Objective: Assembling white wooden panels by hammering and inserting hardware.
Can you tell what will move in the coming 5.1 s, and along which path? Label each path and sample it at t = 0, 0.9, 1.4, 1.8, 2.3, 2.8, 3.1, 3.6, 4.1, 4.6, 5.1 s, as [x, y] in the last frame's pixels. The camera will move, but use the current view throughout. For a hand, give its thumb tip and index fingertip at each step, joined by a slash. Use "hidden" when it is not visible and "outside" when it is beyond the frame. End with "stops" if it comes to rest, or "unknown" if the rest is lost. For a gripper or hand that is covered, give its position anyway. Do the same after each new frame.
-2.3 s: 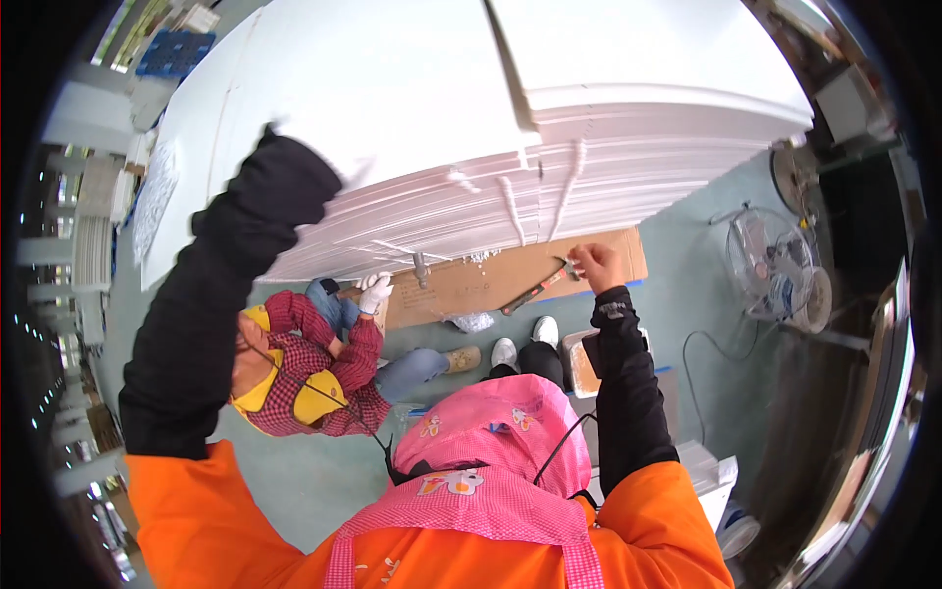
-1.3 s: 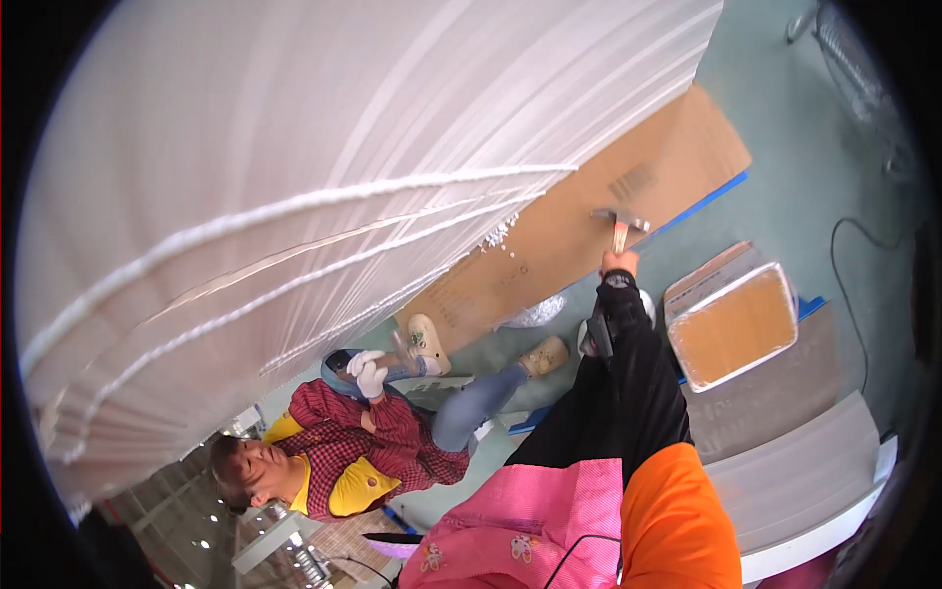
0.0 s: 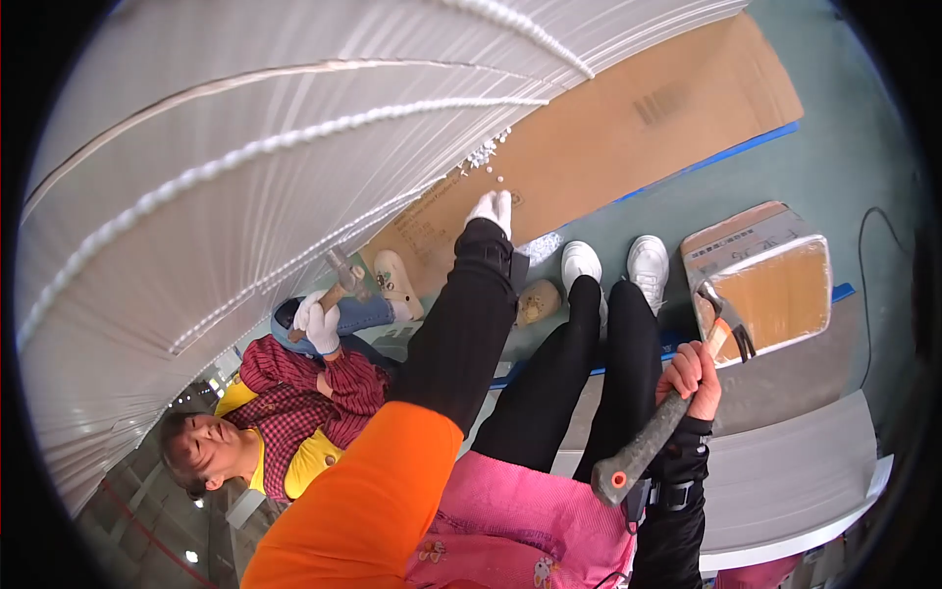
claw hammer with orange and black handle: [692, 374] [668, 372] [676, 372] [674, 372] hidden hidden hidden hidden hidden hidden hidden
left hand: [502, 192]/[492, 192] [490, 183]/[493, 180] [493, 180]/[480, 185] [483, 257]/[483, 247] unknown
right hand: [709, 344]/[704, 359] [676, 340]/[672, 355] [683, 341]/[677, 351] [714, 348]/[694, 347] unknown

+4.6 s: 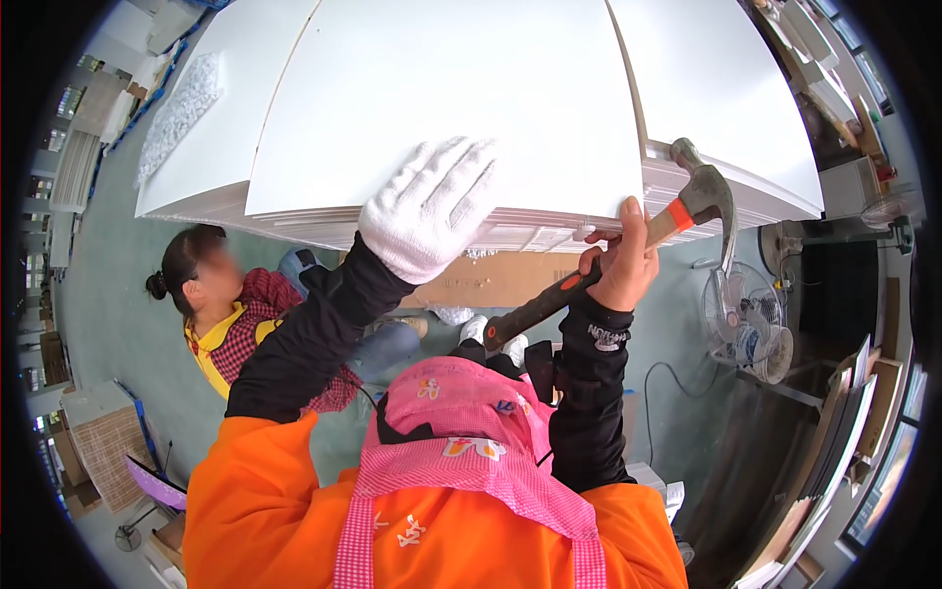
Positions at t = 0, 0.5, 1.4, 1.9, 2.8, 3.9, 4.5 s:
claw hammer with orange and black handle: [626, 250] [628, 248] [575, 317] [540, 285] stops
bunch of white wooden panels: [456, 96] [452, 97] [462, 84] [473, 78] stops
left hand: [473, 217]/[487, 168] [495, 254]/[487, 232] [500, 177]/[486, 142] [468, 156]/[462, 157] [475, 151]/[479, 168] [470, 154]/[480, 166] [467, 152]/[478, 170]
right hand: [631, 203]/[625, 196] [631, 197]/[625, 190] [564, 311]/[566, 309] [539, 295]/[546, 281] [538, 278]/[546, 276] [537, 295]/[544, 277] [538, 298]/[541, 277]

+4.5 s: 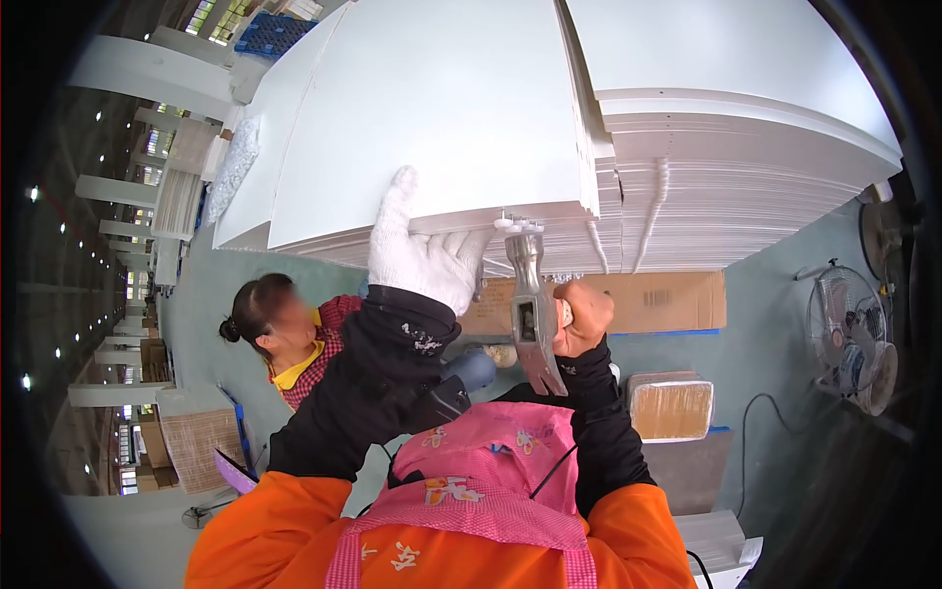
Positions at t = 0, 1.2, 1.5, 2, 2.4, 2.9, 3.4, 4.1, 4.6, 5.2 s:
claw hammer with orange and black handle: [548, 311] [545, 345] [543, 324] [539, 305] [563, 369] [687, 360] [648, 356] [671, 312] [633, 283] [637, 285]
bunch of white wooden panels: [442, 100] [440, 101] [440, 91] [444, 90] [432, 92] [408, 84] [408, 84] [450, 51] [487, 101] [476, 94]
left hand: [405, 174]/[454, 187] [404, 171]/[450, 184] [404, 173]/[450, 184] [412, 169]/[445, 183] [413, 174]/[448, 186] [425, 341]/[458, 350] unknown
right hand: [537, 326]/[560, 300] [522, 337]/[551, 302] [518, 331]/[547, 311] [512, 327]/[541, 300] [537, 345]/[557, 342] [676, 328]/[660, 340] [634, 306]/[620, 324] [612, 252]/[618, 274] [572, 231]/[605, 276] [601, 237]/[620, 283]

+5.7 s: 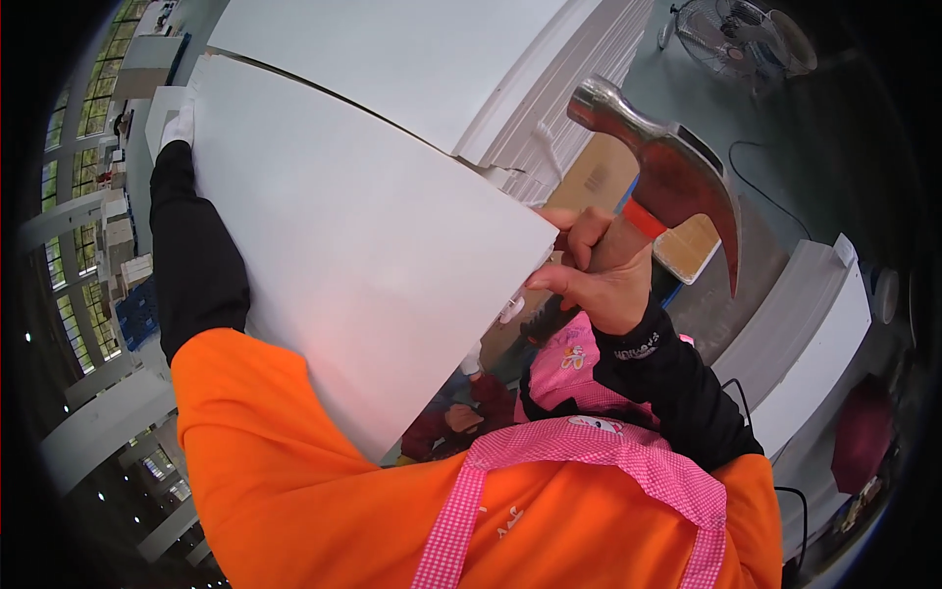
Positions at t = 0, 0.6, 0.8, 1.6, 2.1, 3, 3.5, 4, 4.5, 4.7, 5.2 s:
claw hammer with orange and black handle: [608, 256] [614, 281] [607, 271] [581, 345] [571, 350] [571, 337] [592, 361] [589, 347] [594, 355] [584, 351] [571, 363]
bunch of white wooden panels: [339, 228] [339, 225] [328, 217] [329, 250] [289, 301] [303, 282] [268, 291] [267, 299] [275, 295] [307, 282] [286, 292]
left hand: [190, 97]/[190, 113] [200, 91]/[196, 101] [197, 91]/[193, 103] [185, 96]/[183, 115] [174, 102]/[168, 115] [192, 101]/[192, 113] [163, 110]/[168, 121] [183, 102]/[190, 114] [170, 110]/[168, 116] [200, 111]/[200, 115] [176, 118]/[178, 117]
right hand: [540, 278]/[596, 266] [552, 250]/[540, 231] [551, 252]/[534, 238] [559, 340]/[569, 344] [536, 337]/[554, 342] [538, 322]/[559, 337] [543, 330]/[565, 344] [548, 316]/[563, 333] [558, 337]/[578, 346] [548, 345]/[572, 348] [539, 341]/[563, 350]

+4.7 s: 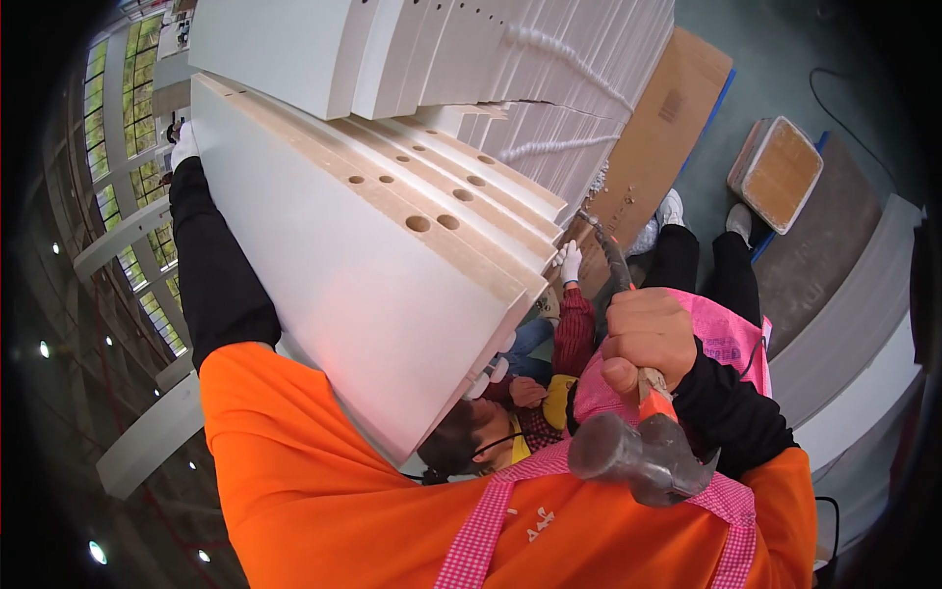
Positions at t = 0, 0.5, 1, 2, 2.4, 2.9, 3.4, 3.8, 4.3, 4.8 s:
claw hammer with orange and black handle: [649, 380] [632, 389] [626, 386] [672, 430] [649, 415] [650, 397] [666, 390] [644, 394] [642, 358] [652, 396]
bunch of white wooden panels: [339, 265] [320, 280] [318, 277] [327, 263] [323, 262] [335, 258] [334, 256] [318, 273] [310, 269] [321, 270]
left hand: [176, 136]/[180, 137] [154, 153]/[157, 149] [138, 151]/[140, 148] [161, 139]/[162, 149] [152, 151]/[147, 169] [157, 152]/[153, 156] [153, 143]/[155, 161] [154, 148]/[155, 154] [150, 148]/[152, 163] [148, 153]/[150, 161]
right hand: [599, 377]/[633, 369] [589, 365]/[623, 367] [606, 376]/[632, 381] [612, 402]/[627, 402] [602, 393]/[641, 396] [608, 382]/[639, 385] [608, 372]/[637, 374] [601, 369]/[637, 373] [619, 345]/[638, 351] [604, 371]/[634, 372]

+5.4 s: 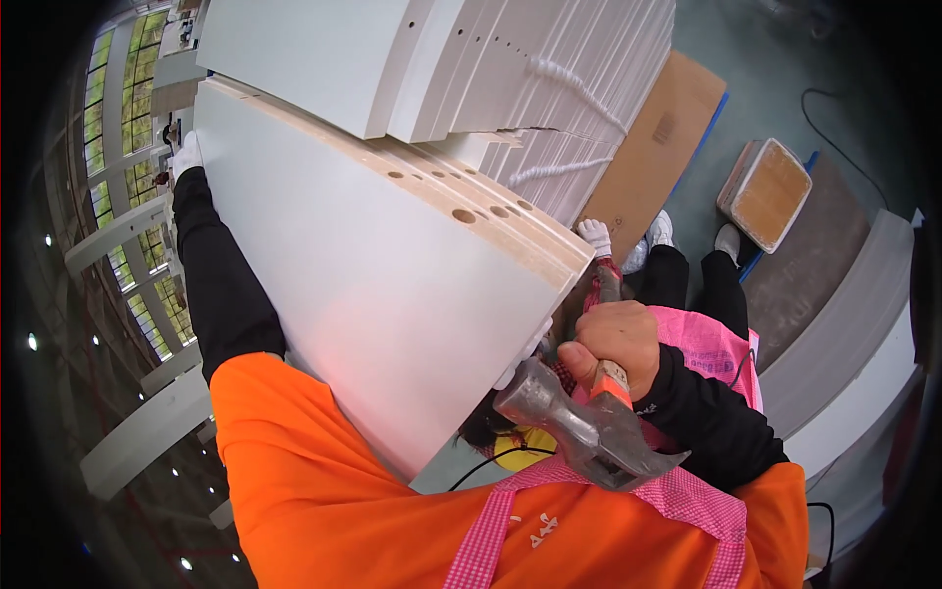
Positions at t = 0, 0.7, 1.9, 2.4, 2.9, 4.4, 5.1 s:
claw hammer with orange and black handle: [609, 380] [659, 376] [651, 306] [580, 274] [676, 269] [583, 278] [608, 262]
bunch of white wooden panels: [356, 265] [351, 268] [299, 316] [272, 278] [274, 281] [297, 242] [285, 273]
left hand: [194, 129]/[197, 140] [201, 122]/[201, 138] [471, 369]/[413, 399] [433, 344]/[356, 364] [415, 314]/[334, 335] [423, 307]/[333, 350] [422, 311]/[333, 345]
right hand: [564, 363]/[606, 366] [615, 351]/[626, 348] [616, 256]/[576, 202] [532, 230]/[509, 189] [638, 227]/[609, 199] [548, 291]/[557, 264] [563, 279]/[579, 261]

